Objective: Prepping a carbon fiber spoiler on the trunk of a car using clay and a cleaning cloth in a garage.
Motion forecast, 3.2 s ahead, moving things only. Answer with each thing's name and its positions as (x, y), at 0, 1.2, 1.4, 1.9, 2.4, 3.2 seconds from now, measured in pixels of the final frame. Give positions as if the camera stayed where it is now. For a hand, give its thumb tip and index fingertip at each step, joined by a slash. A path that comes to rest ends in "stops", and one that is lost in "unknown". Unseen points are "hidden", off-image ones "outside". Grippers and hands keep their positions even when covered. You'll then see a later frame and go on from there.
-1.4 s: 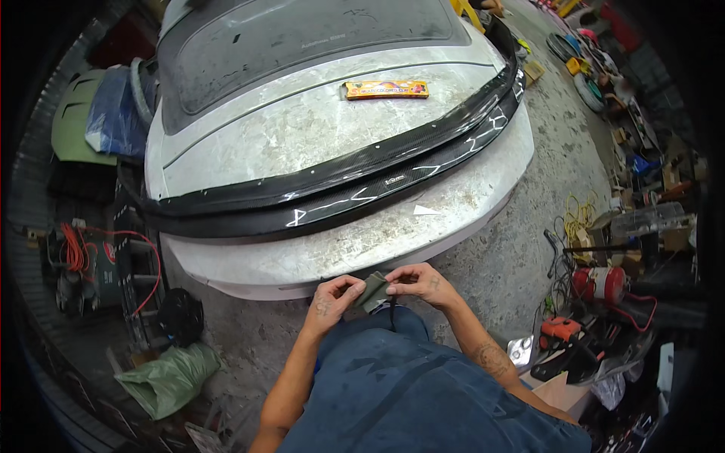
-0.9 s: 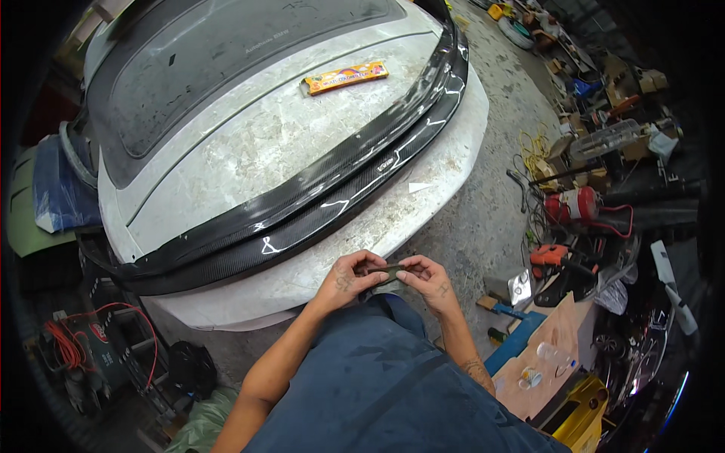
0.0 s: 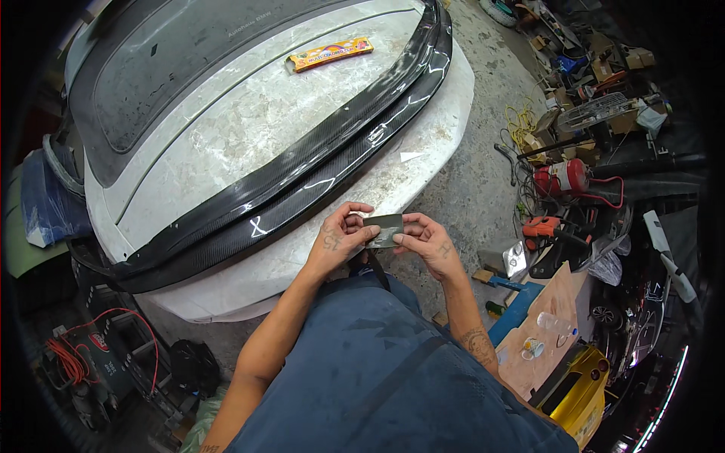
small folded dark green sandpaper: (383, 230) (381, 227) (379, 215) (384, 201) (374, 166) (373, 157)
left hand: (376, 233)/(372, 214) (376, 221)/(374, 221) (380, 211)/(375, 210) (388, 205)/(379, 201) (373, 174)/(373, 162) (360, 174)/(370, 151)
right hand: (398, 238)/(397, 220) (388, 228)/(383, 220) (392, 216)/(388, 207) (403, 154)/(398, 168) (398, 127)/(386, 157) (374, 133)/(384, 167)

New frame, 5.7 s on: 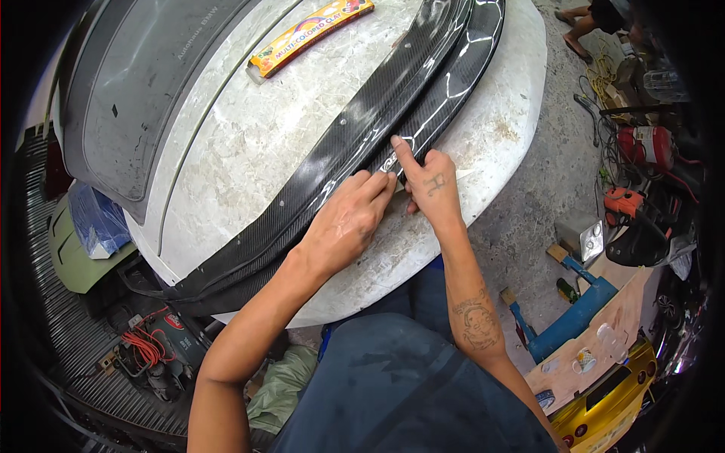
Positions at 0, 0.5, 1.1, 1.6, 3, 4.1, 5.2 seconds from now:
small folded dark green sandpaper: (398, 186) (398, 185) (385, 202) (389, 197) (395, 183) (375, 188) (384, 190)
left hand: (367, 217)/(392, 178) (367, 217)/(392, 180) (365, 216)/(392, 180) (369, 222)/(391, 185) (372, 215)/(386, 180) (361, 206)/(371, 182) (366, 214)/(375, 181)

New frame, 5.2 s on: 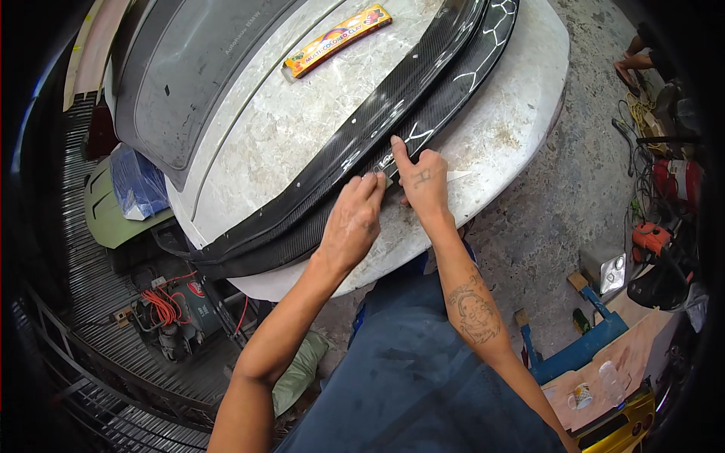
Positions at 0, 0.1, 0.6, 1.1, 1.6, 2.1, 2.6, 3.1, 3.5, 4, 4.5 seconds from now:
small folded dark green sandpaper: (386, 181) (382, 178) (380, 174) (379, 174) (370, 179) (387, 252) (455, 311) (460, 350) (452, 339) (395, 301) (392, 298)
small grey cleaning cloth: hidden hidden hidden hidden hidden (547, 396) (547, 396) (547, 396) (553, 333) (424, 119) (373, 167)
left hand: (369, 201)/(379, 172) (369, 200)/(380, 172) (368, 200)/(379, 171) (368, 197)/(377, 171) (364, 194)/(373, 173) (378, 260)/(386, 252) (452, 314)/(458, 308) (456, 354)/(464, 351) (443, 347)/(452, 340) (398, 311)/(401, 303) (388, 306)/(390, 299)
right hand: (395, 137)/(406, 176) (395, 137)/(406, 177) (395, 137)/(406, 175) (393, 138)/(406, 179) (388, 136)/(401, 176) (483, 194)/(479, 220) (501, 376)/(499, 376) (534, 392)/(542, 391) (553, 322)/(552, 318) (450, 136)/(442, 117) (416, 176)/(385, 166)

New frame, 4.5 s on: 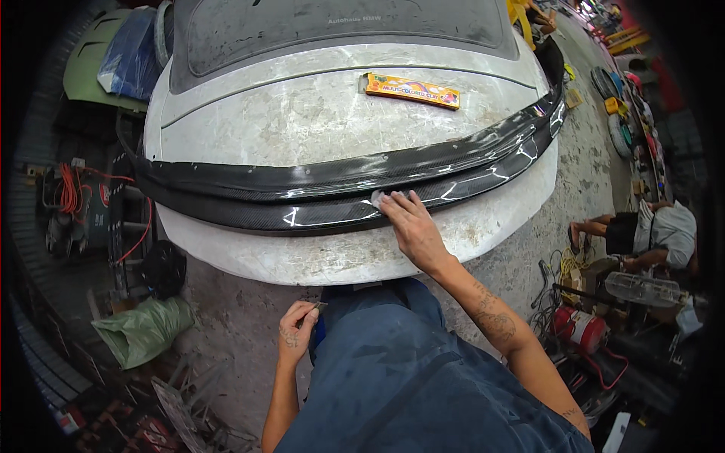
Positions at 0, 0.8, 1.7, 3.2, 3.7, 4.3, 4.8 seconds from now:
small folded dark green sandpaper: (319, 307) (329, 319) (303, 306) (394, 265) (376, 270) (375, 264) (387, 270)
small grey cleaning cloth: (378, 199) (446, 211) (383, 208) (399, 226) stops
left hand: (315, 311)/(317, 307) (330, 322)/(330, 320) (298, 309)/(302, 304) (389, 274)/(388, 267) (374, 273)/(371, 266) (376, 265)/(368, 263) (391, 274)/(382, 259)
right hand: (397, 223)/(382, 203) (439, 212)/(435, 202) (380, 215)/(381, 197) (408, 269)/(395, 249) (393, 273)/(389, 256) (389, 276)/(386, 275) (396, 268)/(395, 266)

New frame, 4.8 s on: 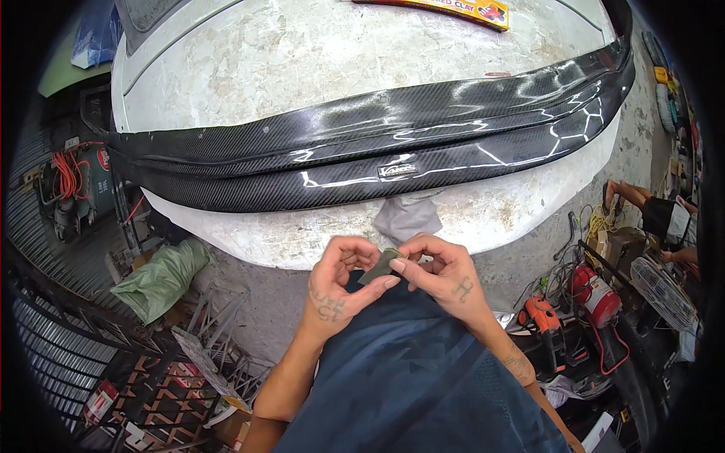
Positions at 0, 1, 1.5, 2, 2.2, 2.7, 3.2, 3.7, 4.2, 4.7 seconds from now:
small folded dark green sandpaper: (381, 267) (352, 201) (375, 187) (379, 187) (377, 188) (376, 189) (379, 185) stops
left hand: (387, 273)/(376, 253) (347, 209)/(346, 195) (362, 199)/(375, 183) (350, 204)/(379, 182) (350, 205)/(380, 182) (338, 202)/(383, 186) (346, 199)/(379, 182) (350, 199)/(379, 181) (349, 194)/(385, 185) (355, 193)/(388, 186)
right hand: (394, 266)/(394, 258) (418, 178)/(396, 203) (403, 158)/(384, 200) (400, 156)/(384, 189) (400, 155)/(384, 189) stops

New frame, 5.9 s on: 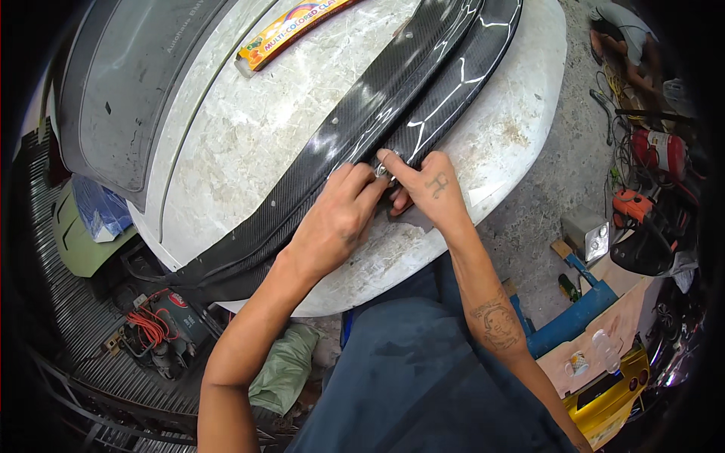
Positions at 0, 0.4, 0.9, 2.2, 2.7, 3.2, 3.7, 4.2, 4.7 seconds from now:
small folded dark green sandpaper: (385, 181) (380, 194) (378, 195) (386, 185) (320, 241) (318, 285) (318, 314) (339, 299) (365, 308)
small grey cleaning cloth: (412, 216) (412, 216) (412, 216) (412, 216) (416, 207) (430, 123) (374, 176) (461, 190) (391, 167)
left hand: (363, 211)/(380, 187) (364, 210)/(381, 189) (362, 211)/(380, 189) (367, 208)/(384, 186) (318, 251)/(321, 237) (320, 297)/(315, 285) (322, 323)/(315, 313) (341, 311)/(334, 299) (370, 319)/(360, 308)

